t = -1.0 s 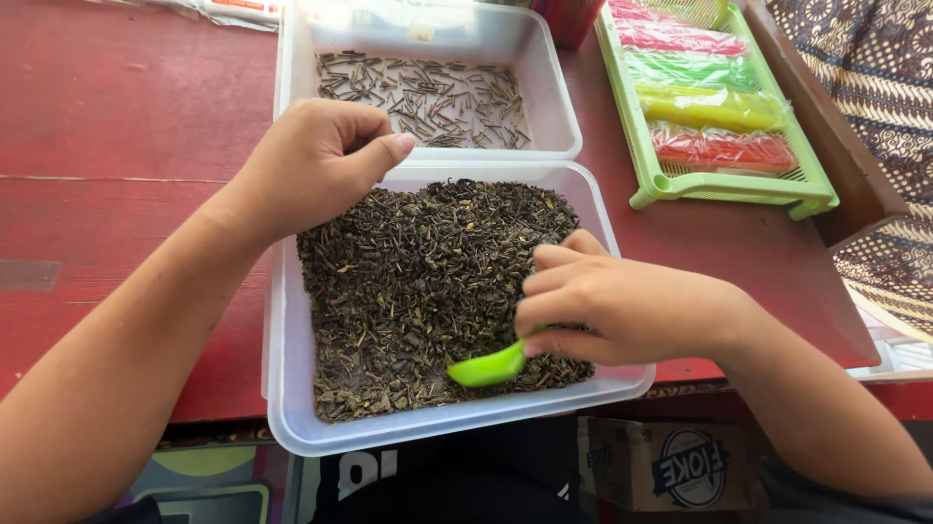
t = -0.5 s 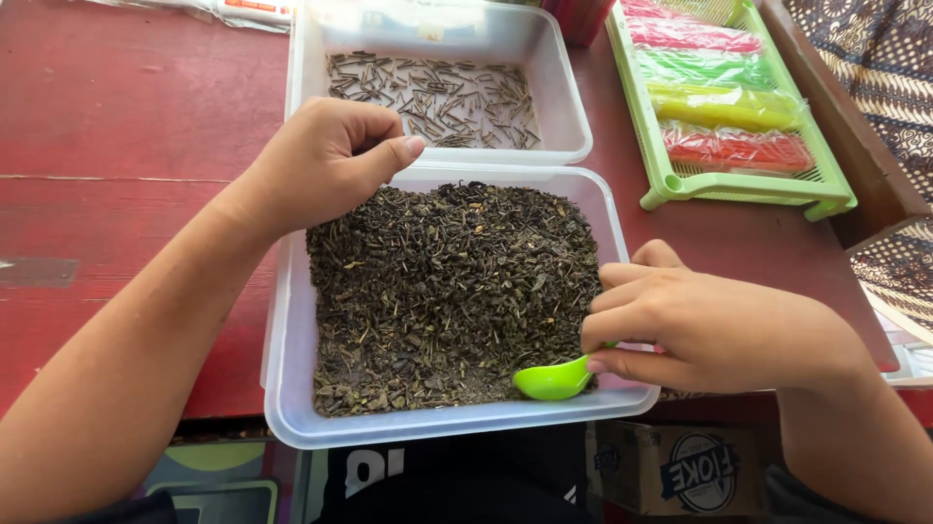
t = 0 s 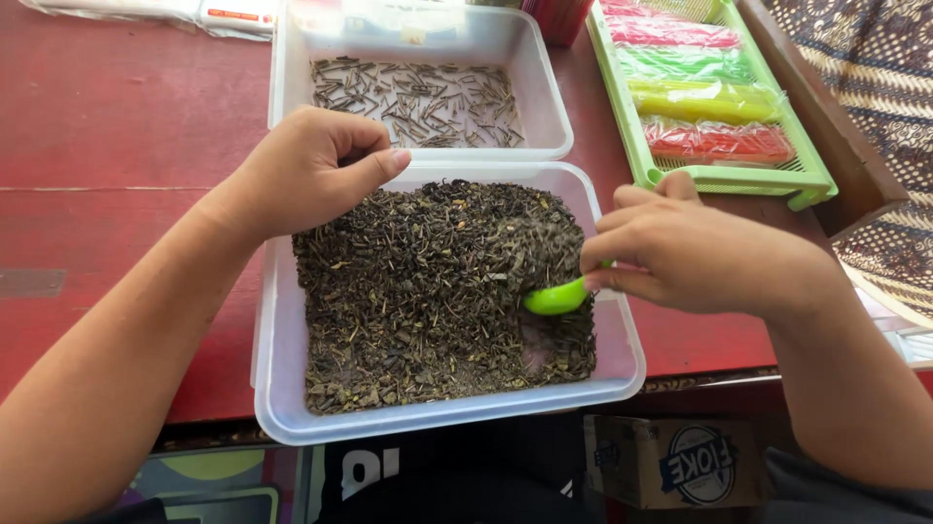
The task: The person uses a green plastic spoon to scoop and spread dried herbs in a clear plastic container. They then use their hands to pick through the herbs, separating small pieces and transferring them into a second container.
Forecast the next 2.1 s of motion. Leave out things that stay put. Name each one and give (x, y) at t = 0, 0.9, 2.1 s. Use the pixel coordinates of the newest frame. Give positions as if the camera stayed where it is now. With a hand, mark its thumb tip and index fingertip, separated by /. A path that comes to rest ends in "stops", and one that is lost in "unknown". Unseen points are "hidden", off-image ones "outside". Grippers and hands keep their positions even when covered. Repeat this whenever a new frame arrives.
green plastic spoon: (560, 297) (539, 250) (492, 314)
right hand: (589, 289)/(619, 294) (575, 248)/(577, 249) (521, 303)/(538, 299)

